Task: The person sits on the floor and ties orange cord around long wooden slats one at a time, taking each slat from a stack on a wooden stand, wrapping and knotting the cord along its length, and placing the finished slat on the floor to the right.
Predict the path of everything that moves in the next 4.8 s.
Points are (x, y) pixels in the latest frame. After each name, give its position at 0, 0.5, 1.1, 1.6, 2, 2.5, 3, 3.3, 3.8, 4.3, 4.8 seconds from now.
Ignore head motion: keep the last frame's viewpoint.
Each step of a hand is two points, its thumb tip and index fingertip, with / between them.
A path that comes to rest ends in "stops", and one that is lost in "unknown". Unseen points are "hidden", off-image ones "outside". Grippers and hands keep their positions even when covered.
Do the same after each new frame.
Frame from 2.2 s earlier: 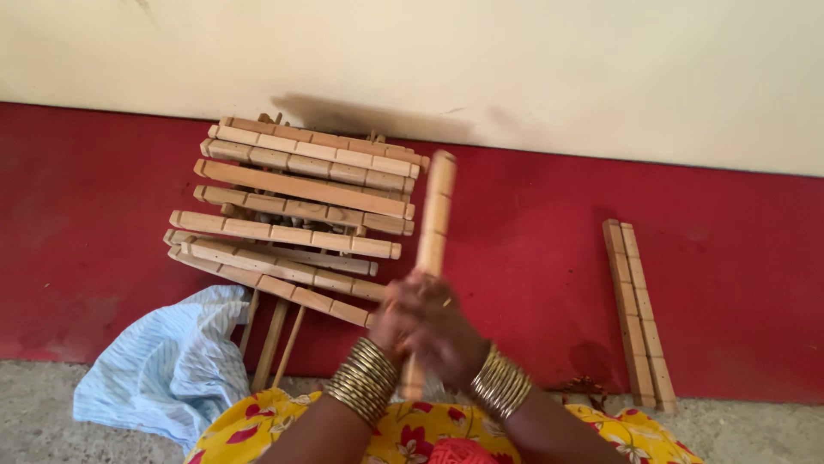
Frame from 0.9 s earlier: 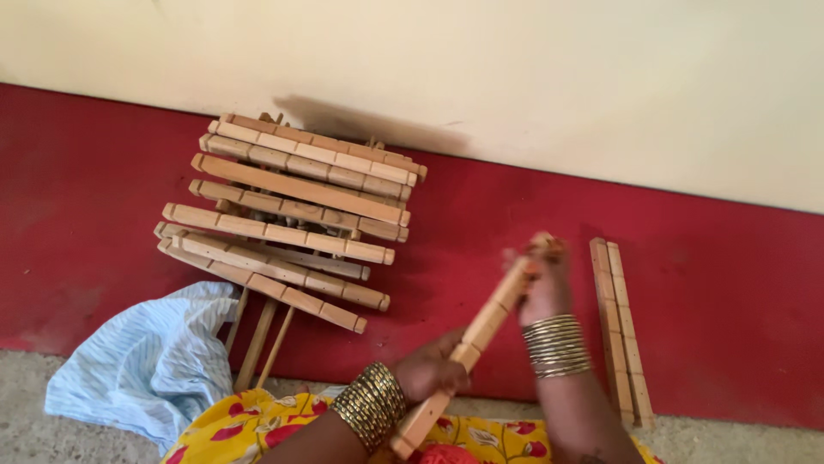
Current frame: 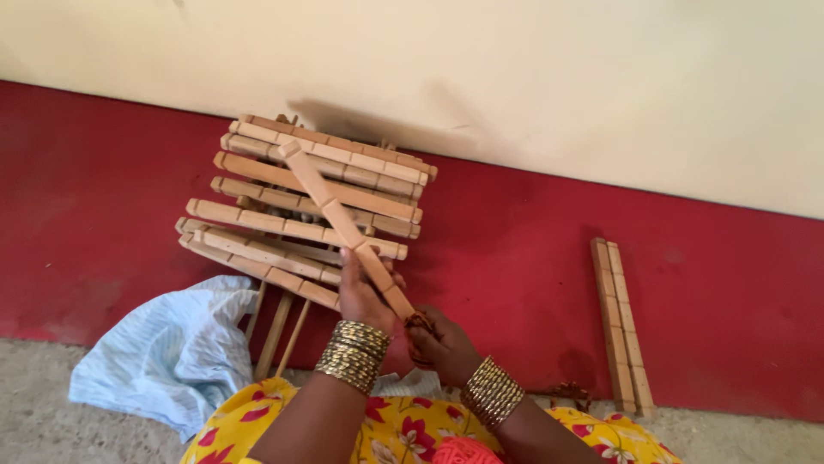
grooved wooden slat: (358, 245) (418, 239) (473, 284) (454, 276) (576, 298) (594, 310) (599, 320) stops
grooved wooden slat: (294, 263) (294, 263) (294, 263) (294, 263) (294, 263) (294, 263) (294, 263) (294, 263) (285, 261) (287, 274) (440, 262)
small bunch of orange cord: (420, 330) (448, 302) (468, 278) (416, 300) (536, 301) (554, 313) (538, 300) (464, 300) (381, 288) (391, 298) (502, 313)
left hand: (342, 249)/(378, 250) (424, 271)/(435, 272) (446, 303)/(466, 313) (406, 312)/(422, 312) (519, 321)/(537, 317) (550, 314)/(567, 312) (531, 325)/(539, 327) (423, 308)/(424, 295) (358, 272)/(345, 292) (358, 285)/(391, 273) (447, 281)/(456, 271)
right hand: (414, 327)/(405, 320) (444, 303)/(440, 291) (482, 269)/(481, 244) (416, 314)/(431, 272) (530, 317)/(538, 285) (550, 314)/(554, 307) (539, 307)/(534, 287) (459, 302)/(448, 289) (359, 301)/(353, 284) (393, 308)/(373, 281) (482, 319)/(482, 297)

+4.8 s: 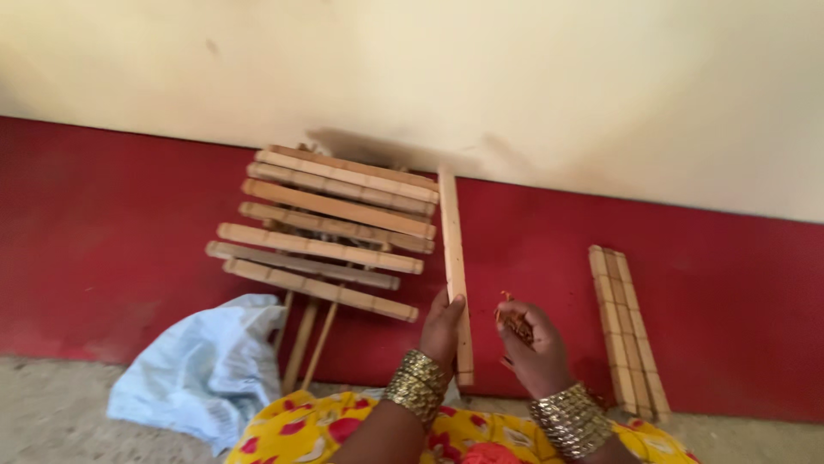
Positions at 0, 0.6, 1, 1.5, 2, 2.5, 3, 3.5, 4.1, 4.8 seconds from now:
grooved wooden slat: (455, 273) (499, 318) (507, 320) (539, 303) (502, 309) (505, 307) (504, 315) (503, 310) (494, 312) (494, 309)
small bunch of orange cord: (515, 324) (463, 329) (473, 326) (483, 323) (491, 320) (491, 320) (456, 332) hidden hidden (496, 316)
left hand: (460, 293)/(468, 284) (474, 345)/(479, 342) (458, 339)/(483, 341) (512, 377)/(506, 335) (460, 327)/(462, 314) (456, 323)/(449, 315) (447, 348)/(443, 305) (431, 322)/(438, 301) (438, 321)/(435, 296) (436, 304)/(430, 294)
right hand: (495, 330)/(495, 309) (487, 349)/(467, 339) (480, 348)/(463, 336) (527, 338)/(494, 335) (510, 293)/(490, 304) (511, 303)/(499, 292) (470, 334)/(460, 334) (464, 331)/(455, 326) (493, 302)/(487, 300) (494, 321)/(492, 305)

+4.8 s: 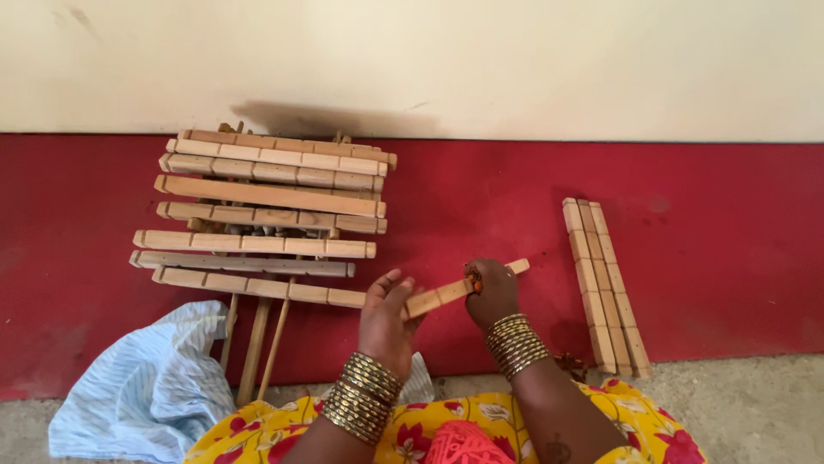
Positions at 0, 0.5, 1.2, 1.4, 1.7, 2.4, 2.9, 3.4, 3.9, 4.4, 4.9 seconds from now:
grooved wooden slat: (458, 289) (448, 286) (428, 281) (445, 295) (420, 279) (436, 279) (432, 288) (435, 287) (442, 287) (431, 284) (414, 289)
small bunch of orange cord: (474, 284) (439, 305) (460, 282) (422, 289) (493, 269) (464, 282) (411, 274) hidden hidden hidden hidden
left hand: (405, 283)/(400, 272) (457, 324)/(434, 266) (320, 273)/(373, 255) (350, 283)/(394, 269) (308, 270)/(358, 258) (349, 265)/(392, 265) (371, 278)/(392, 270) (398, 283)/(407, 270) (414, 294)/(411, 258) (392, 277)/(405, 268) (363, 271)/(382, 279)
right hand: (473, 289)/(468, 273) (419, 308)/(430, 294) (459, 275)/(458, 261) (417, 309)/(418, 289) (483, 268)/(484, 249) (453, 284)/(459, 265) (414, 319)/(402, 282) (480, 256)/(475, 263) (418, 289)/(413, 283) (469, 257)/(463, 260) (444, 263)/(440, 264)

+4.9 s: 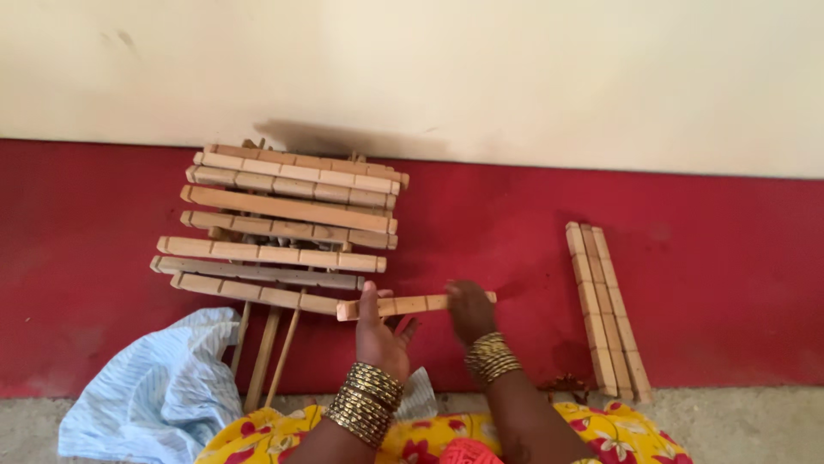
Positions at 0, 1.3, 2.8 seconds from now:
grooved wooden slat: (418, 304) (407, 286) (429, 298)
left hand: (370, 285)/(387, 293) (384, 273)/(398, 267) (411, 298)/(448, 318)
right hand: (448, 280)/(444, 281) (481, 306)/(491, 282) (423, 325)/(418, 286)

